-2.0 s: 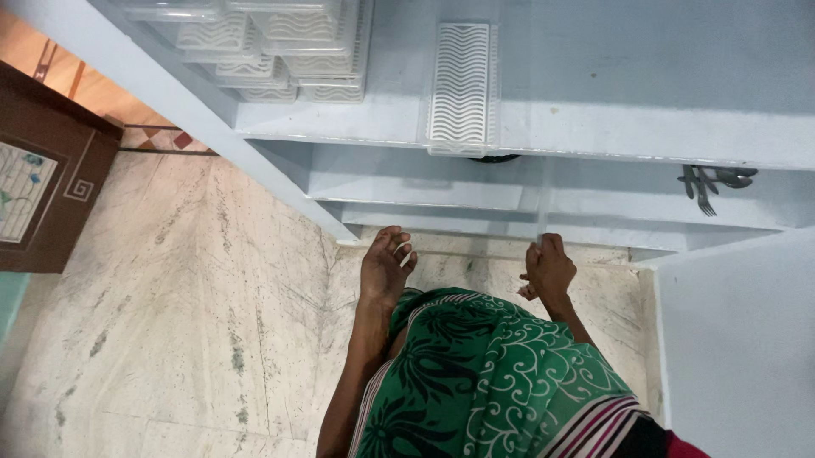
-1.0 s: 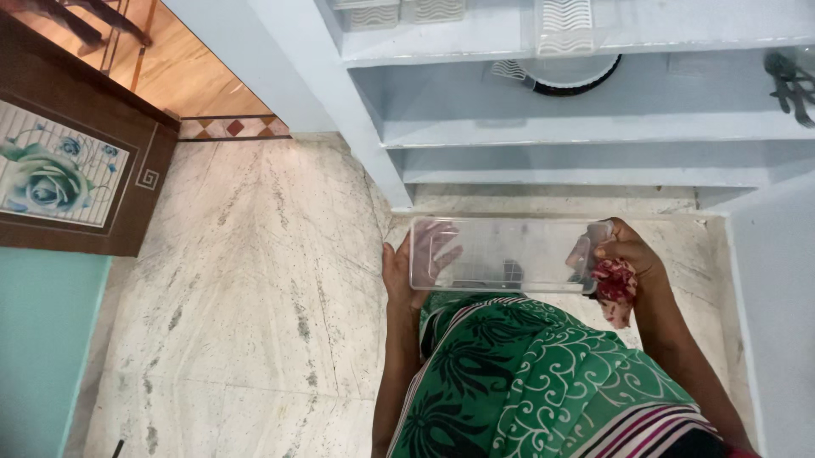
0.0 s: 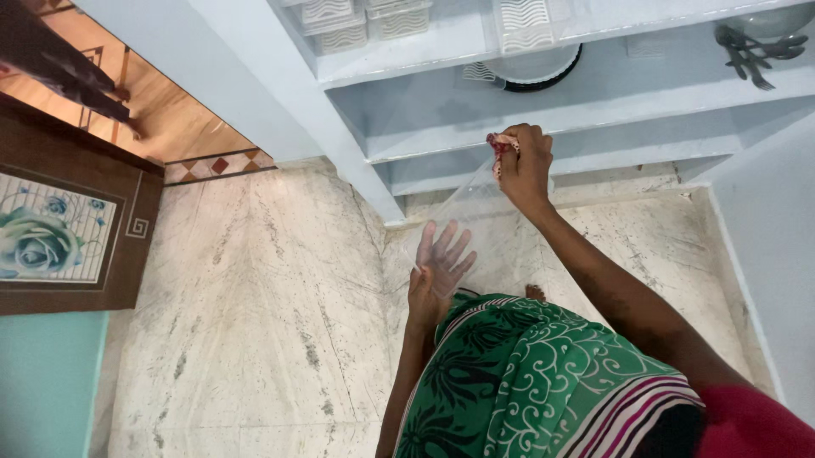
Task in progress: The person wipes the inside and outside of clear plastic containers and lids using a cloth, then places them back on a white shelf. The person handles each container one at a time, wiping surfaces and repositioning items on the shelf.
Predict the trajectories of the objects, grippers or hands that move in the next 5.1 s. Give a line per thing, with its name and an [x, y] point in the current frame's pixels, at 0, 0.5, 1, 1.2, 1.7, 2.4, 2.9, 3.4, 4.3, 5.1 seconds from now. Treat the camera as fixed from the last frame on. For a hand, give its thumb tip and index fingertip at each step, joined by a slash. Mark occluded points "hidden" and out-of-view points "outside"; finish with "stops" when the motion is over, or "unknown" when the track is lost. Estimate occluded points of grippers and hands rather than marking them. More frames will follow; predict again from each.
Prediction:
clear plastic lid: [467, 219] [472, 203] [486, 190] [461, 233] [437, 241] [484, 219] [501, 215] [544, 209] [566, 207] [521, 211]
pink and red patterned cloth: [502, 148] [500, 141] [572, 189] [480, 286] [479, 313] [460, 203] [493, 253] [551, 167] [551, 170] [513, 147]
left hand: [421, 266]/[429, 225] [431, 256]/[425, 220] [410, 237]/[392, 224] [406, 232]/[416, 206] [389, 246]/[406, 205] [440, 232]/[469, 188] [457, 224]/[484, 183] [504, 226]/[518, 176] [526, 224]/[542, 176] [493, 221]/[507, 179]
right hand: [509, 152]/[497, 143] [506, 150]/[503, 139] [569, 188]/[579, 183] [478, 299]/[484, 287] [481, 327]/[481, 310] [462, 218]/[460, 171] [488, 264]/[471, 228] [528, 204]/[535, 201] [537, 183]/[529, 170] [510, 138]/[504, 123]

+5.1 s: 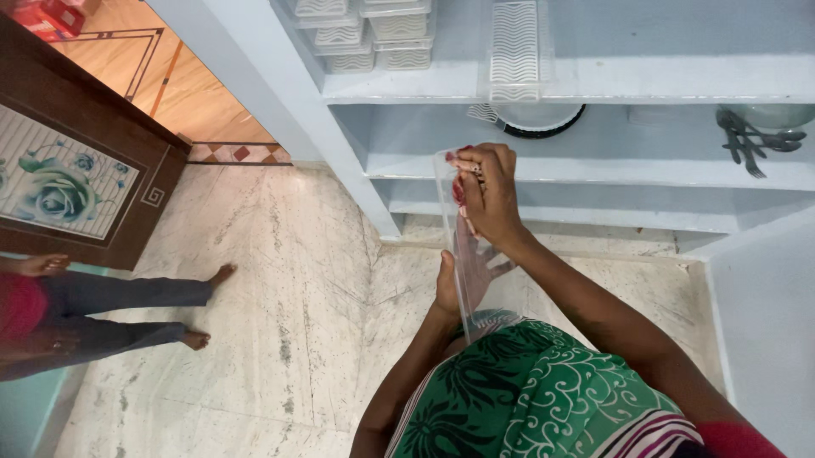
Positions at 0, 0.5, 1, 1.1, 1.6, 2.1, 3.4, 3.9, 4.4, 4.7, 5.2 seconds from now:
clear plastic lid: [469, 246] [409, 208] [401, 214] [423, 207] [419, 217] [449, 215] [458, 169] [521, 57] [533, 59] [524, 49] [525, 59]
pink and red patterned cloth: [461, 184] [455, 266] [430, 232] [433, 236] [406, 191] [453, 134] [658, 22] [677, 44] stops
left hand: [439, 250]/[467, 213] [365, 214]/[358, 194] [376, 212]/[385, 176] [377, 214]/[401, 181] [394, 233]/[407, 201] [430, 236]/[426, 194] [441, 176]/[422, 145] [480, 59]/[488, 40] [491, 62]/[478, 55] [504, 39]/[490, 32] [503, 54]/[487, 29]
right hand: [468, 175]/[465, 160] [449, 272]/[448, 264] [444, 266]/[435, 239] [411, 273]/[400, 244] [392, 237]/[381, 206] [458, 156]/[458, 117] [659, 20]/[665, 14] [579, 94]/[593, 42] [570, 65]/[574, 41] [550, 61]/[555, 29] [548, 66]/[553, 31]

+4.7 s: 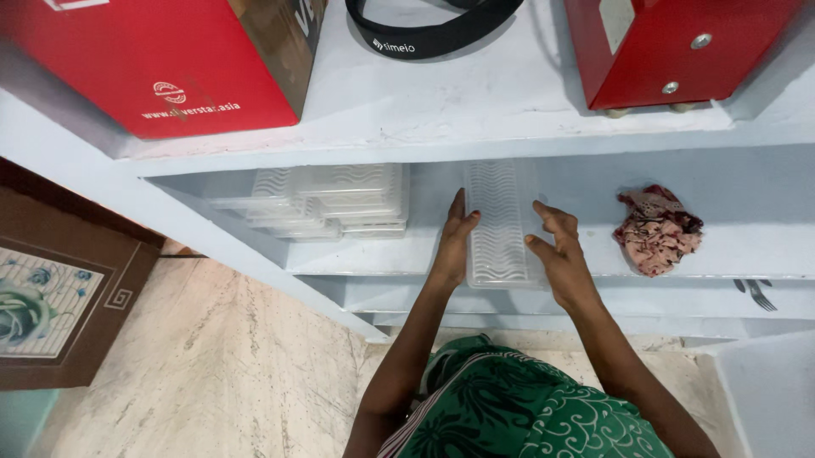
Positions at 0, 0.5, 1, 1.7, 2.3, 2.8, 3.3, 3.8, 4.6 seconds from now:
clear plastic lid: [499, 221] [501, 228] [546, 250] [596, 370] outside [578, 435] [578, 446] [481, 355] [428, 353]
clear plastic container with white wavy insert: [497, 225] [499, 231] [516, 245] [590, 341] [599, 423] [571, 402] [569, 417] [483, 360] [427, 364]
left hand: [478, 215]/[464, 193] [478, 224]/[460, 189] [531, 282]/[490, 229] [566, 426]/[504, 317] outside/[541, 401] outside/[499, 372] outside/[499, 382] [408, 331]/[389, 292] [400, 377]/[423, 354]
right hand: [527, 240]/[531, 206] [526, 242]/[528, 203] [557, 294]/[566, 232] [627, 375]/[621, 280] outside/[616, 348] [633, 445]/[626, 373] [658, 438]/[628, 405] [540, 393]/[506, 312] [472, 382]/[456, 337]

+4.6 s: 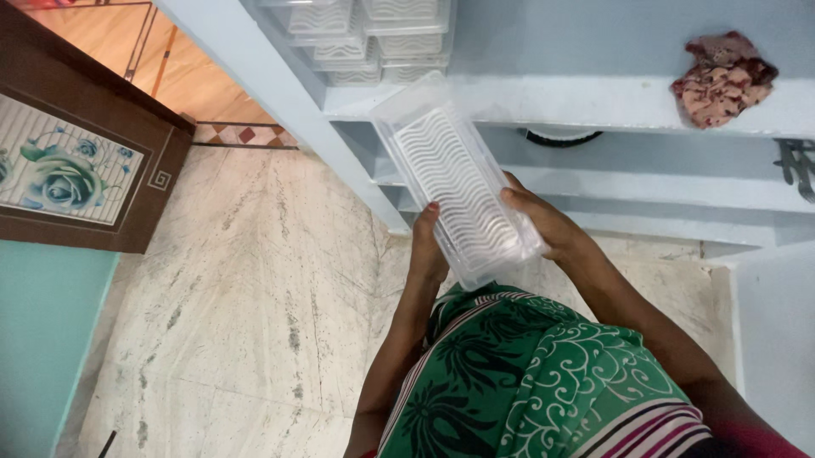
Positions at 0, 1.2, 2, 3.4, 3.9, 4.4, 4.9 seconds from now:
clear plastic lid: [458, 182] [389, 205] [447, 246] [454, 240] [440, 204] [493, 243] [508, 258]
clear plastic container with white wavy insert: [458, 186] [388, 205] [445, 246] [447, 245] [437, 212] [473, 252] [484, 268]
left hand: [430, 202]/[452, 192] [341, 225]/[354, 199] [427, 252]/[430, 203] [408, 207]/[401, 173] [385, 190]/[365, 171] [443, 245]/[392, 186] [471, 270]/[411, 198]
right hand: [503, 193]/[486, 172] [457, 257]/[462, 204] [470, 199]/[479, 135] [480, 194]/[504, 148] [476, 293]/[468, 211] [517, 316]/[508, 232] [519, 279]/[507, 209]

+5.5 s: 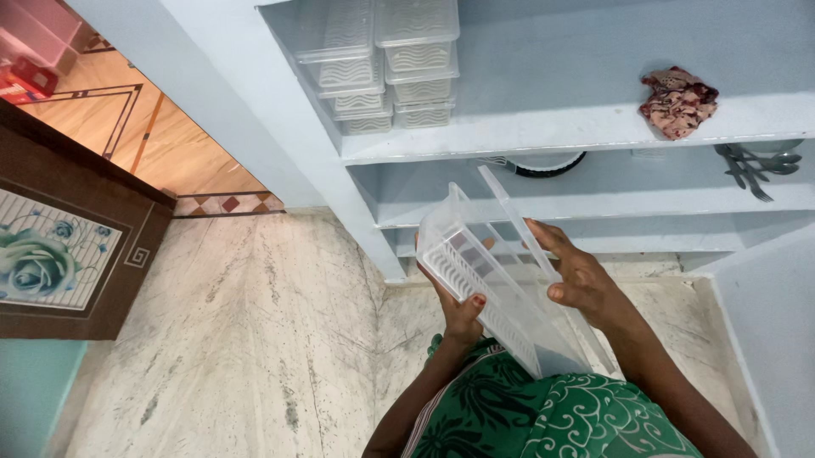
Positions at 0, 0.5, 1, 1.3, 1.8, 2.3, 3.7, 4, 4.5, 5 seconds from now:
clear plastic lid: [545, 265] [526, 275] [525, 279] [543, 279] [570, 288] [543, 229] [551, 216] [562, 223] [572, 229] [566, 224]
clear plastic container with white wavy insert: [490, 286] [500, 286] [505, 292] [523, 290] [554, 305] [547, 259] [540, 226] [545, 232] [550, 239] [545, 239]
left hand: [484, 295]/[424, 237] [486, 296]/[433, 236] [488, 285]/[435, 237] [485, 268]/[425, 230] [492, 267]/[484, 223] [441, 259]/[426, 230] [532, 251]/[542, 214] [547, 259]/[542, 221] [550, 262]/[550, 223] [537, 242]/[533, 212]
right hand: [553, 294]/[527, 227] [525, 304]/[507, 241] [519, 321]/[508, 240] [544, 306]/[514, 236] [576, 310]/[527, 261] [669, 302]/[645, 202] [625, 284]/[627, 261] [591, 297]/[589, 215] [603, 303]/[593, 228] [606, 294]/[584, 224]

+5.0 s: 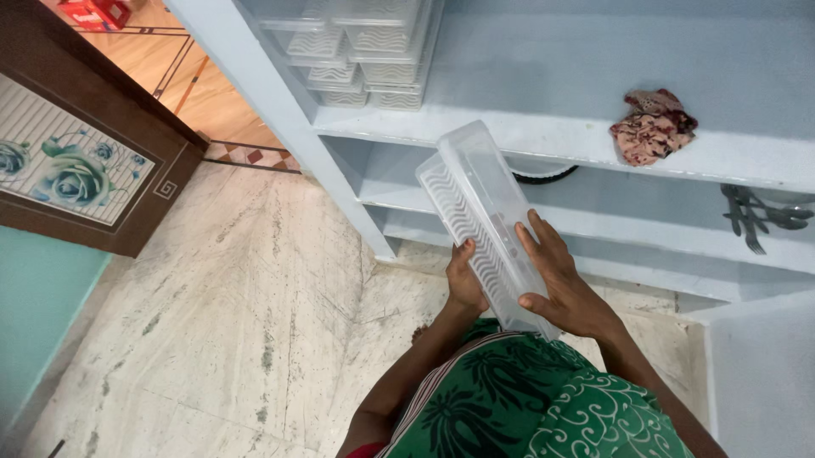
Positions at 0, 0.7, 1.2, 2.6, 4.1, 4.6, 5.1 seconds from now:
clear plastic lid: [504, 226] [458, 196] [487, 196] [533, 246] [479, 237] [520, 124] [470, 66]
clear plastic container with white wavy insert: [481, 238] [449, 223] [464, 217] [513, 239] [479, 244] [514, 135] [467, 80]
left hand: [472, 239]/[485, 210] [424, 213]/[452, 191] [460, 222]/[465, 190] [527, 263]/[502, 223] [396, 177]/[425, 169] [395, 209]/[409, 207] [362, 212]/[373, 212]
right hand: [518, 301]/[521, 229] [518, 270]/[519, 236] [535, 283]/[540, 247] [513, 311]/[557, 249] [533, 294]/[523, 244] [537, 173]/[544, 149] [483, 81]/[504, 77]

